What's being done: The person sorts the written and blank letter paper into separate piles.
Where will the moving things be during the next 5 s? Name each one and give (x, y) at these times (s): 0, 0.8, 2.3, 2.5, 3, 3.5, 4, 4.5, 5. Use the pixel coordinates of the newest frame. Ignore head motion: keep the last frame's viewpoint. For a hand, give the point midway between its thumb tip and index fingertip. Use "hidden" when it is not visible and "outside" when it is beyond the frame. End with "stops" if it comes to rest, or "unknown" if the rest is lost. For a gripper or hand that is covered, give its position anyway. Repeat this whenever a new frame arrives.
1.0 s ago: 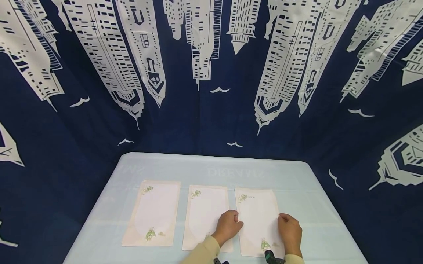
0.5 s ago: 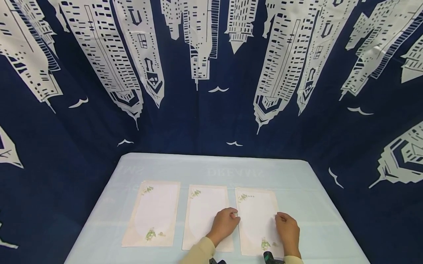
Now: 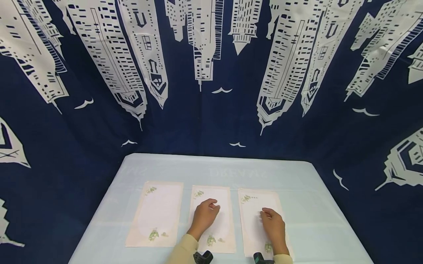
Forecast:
blank floral letter sheet: (212, 218) (212, 218) (211, 220) (209, 217) (193, 210) (170, 211) (159, 213) stops
left hand: (223, 205) (196, 208) (195, 209) (193, 208) (175, 204) (155, 203) (143, 205) (140, 207) (160, 206)
right hand: (268, 211) (240, 211) (234, 210) (232, 208) (218, 200) (195, 200) (185, 205) (187, 207) (198, 206)

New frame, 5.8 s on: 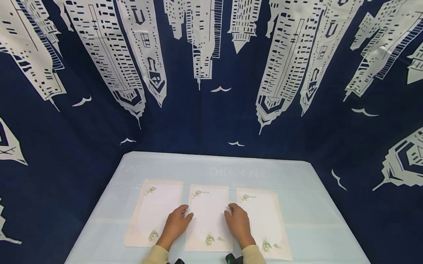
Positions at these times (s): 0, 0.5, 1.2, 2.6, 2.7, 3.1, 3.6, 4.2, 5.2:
written floral letter sheet: (209, 216) (209, 216) (213, 215) (260, 222) stops
left hand: (195, 210) (199, 209) (195, 207) (245, 214) (246, 215) (246, 219) (236, 210) (203, 202) (197, 204)
right hand: (231, 209) (231, 212) (238, 208) (288, 217) (289, 218) (288, 219) (277, 214) (241, 209) (234, 208)

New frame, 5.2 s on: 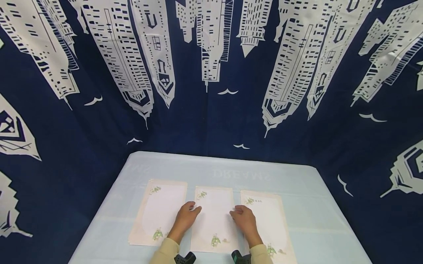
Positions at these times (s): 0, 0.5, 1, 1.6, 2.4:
blank floral letter sheet: (214, 219) (214, 219) (214, 218) (214, 213) (190, 207)
left hand: (202, 205) (203, 205) (203, 205) (201, 206) (173, 200)
right hand: (238, 210) (239, 209) (239, 209) (240, 205) (214, 198)

